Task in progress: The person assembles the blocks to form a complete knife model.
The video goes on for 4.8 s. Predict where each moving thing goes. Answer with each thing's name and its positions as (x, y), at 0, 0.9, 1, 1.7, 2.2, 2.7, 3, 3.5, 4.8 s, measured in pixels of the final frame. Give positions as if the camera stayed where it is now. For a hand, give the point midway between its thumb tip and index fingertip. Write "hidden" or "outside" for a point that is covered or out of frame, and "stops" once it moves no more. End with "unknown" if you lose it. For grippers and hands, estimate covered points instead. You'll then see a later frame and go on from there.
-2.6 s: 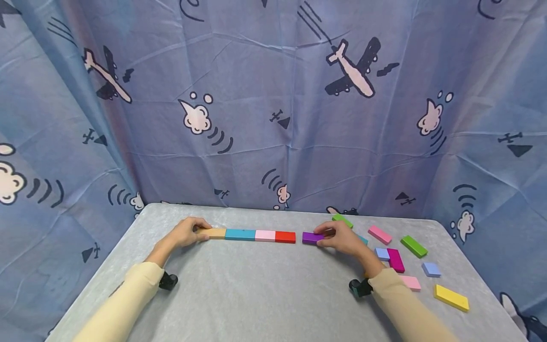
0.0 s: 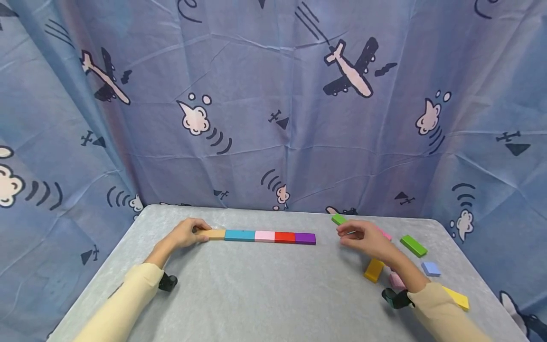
light pink block: (398, 281) (398, 281) (398, 281) (398, 281) (405, 281) (402, 274) (392, 268) (374, 262) (316, 251)
right hand: (346, 235) (386, 255) (388, 260) (408, 278) (409, 281) (407, 274) (395, 267) (378, 258) (324, 250)

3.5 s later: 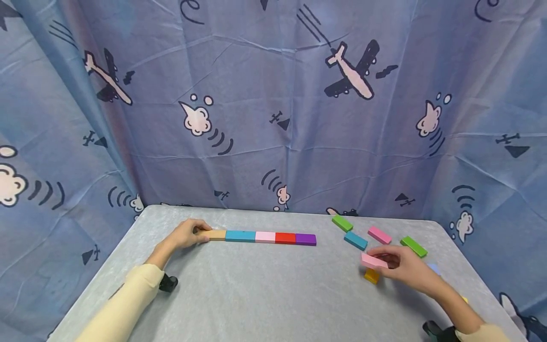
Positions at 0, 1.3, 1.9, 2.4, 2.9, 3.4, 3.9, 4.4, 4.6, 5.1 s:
light pink block: (374, 262) (317, 252) (293, 248) (276, 247) (267, 246) stops
right hand: (378, 259) (325, 250) (302, 248) (286, 246) (277, 246) stops

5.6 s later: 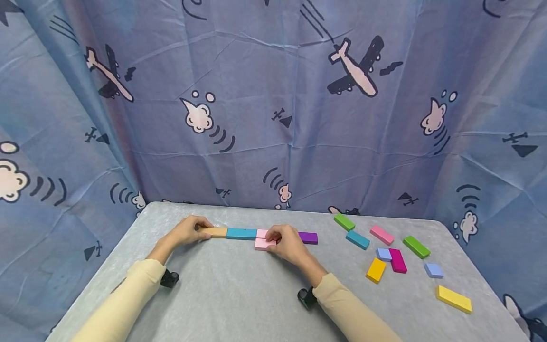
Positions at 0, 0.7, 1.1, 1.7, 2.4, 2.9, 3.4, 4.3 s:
right hand: (276, 244) (284, 243) (309, 250) (358, 256) (391, 264) (386, 268) (381, 269) (381, 261)

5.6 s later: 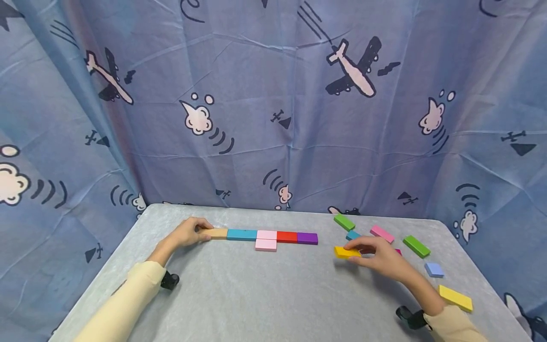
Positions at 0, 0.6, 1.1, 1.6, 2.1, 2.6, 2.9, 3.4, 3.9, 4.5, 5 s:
short golden-yellow block: (347, 253) (324, 248) (295, 243) (272, 243) (259, 242) (247, 241) stops
right hand: (354, 252) (332, 248) (303, 245) (280, 245) (267, 242) (256, 241) (255, 241) (252, 241) (253, 242) (254, 242) (266, 236)

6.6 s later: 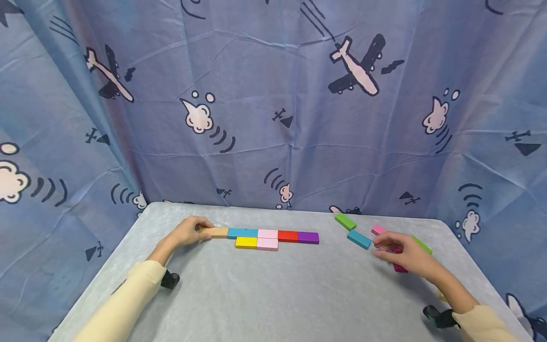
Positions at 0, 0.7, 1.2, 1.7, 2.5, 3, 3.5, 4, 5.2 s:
magenta block: (399, 264) (399, 264) (399, 260) (402, 258) (383, 255) (361, 258) (341, 260) (326, 253) (281, 258)
right hand: (382, 246) (408, 257) (402, 260) (407, 258) (387, 252) (365, 260) (344, 261) (332, 254) (290, 257)

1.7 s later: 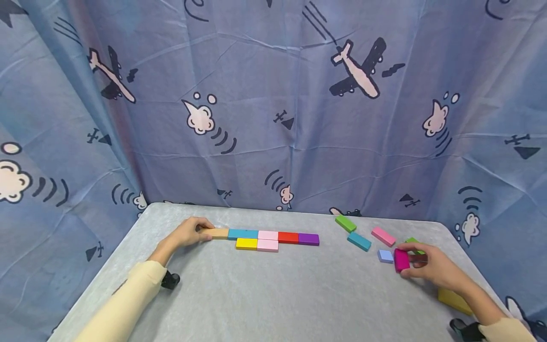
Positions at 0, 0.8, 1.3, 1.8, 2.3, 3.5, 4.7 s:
magenta block: (402, 260) (383, 256) (362, 260) (342, 261) (327, 255) (282, 259) (271, 261)
right hand: (407, 260) (387, 254) (366, 261) (345, 263) (332, 255) (291, 258) (284, 261)

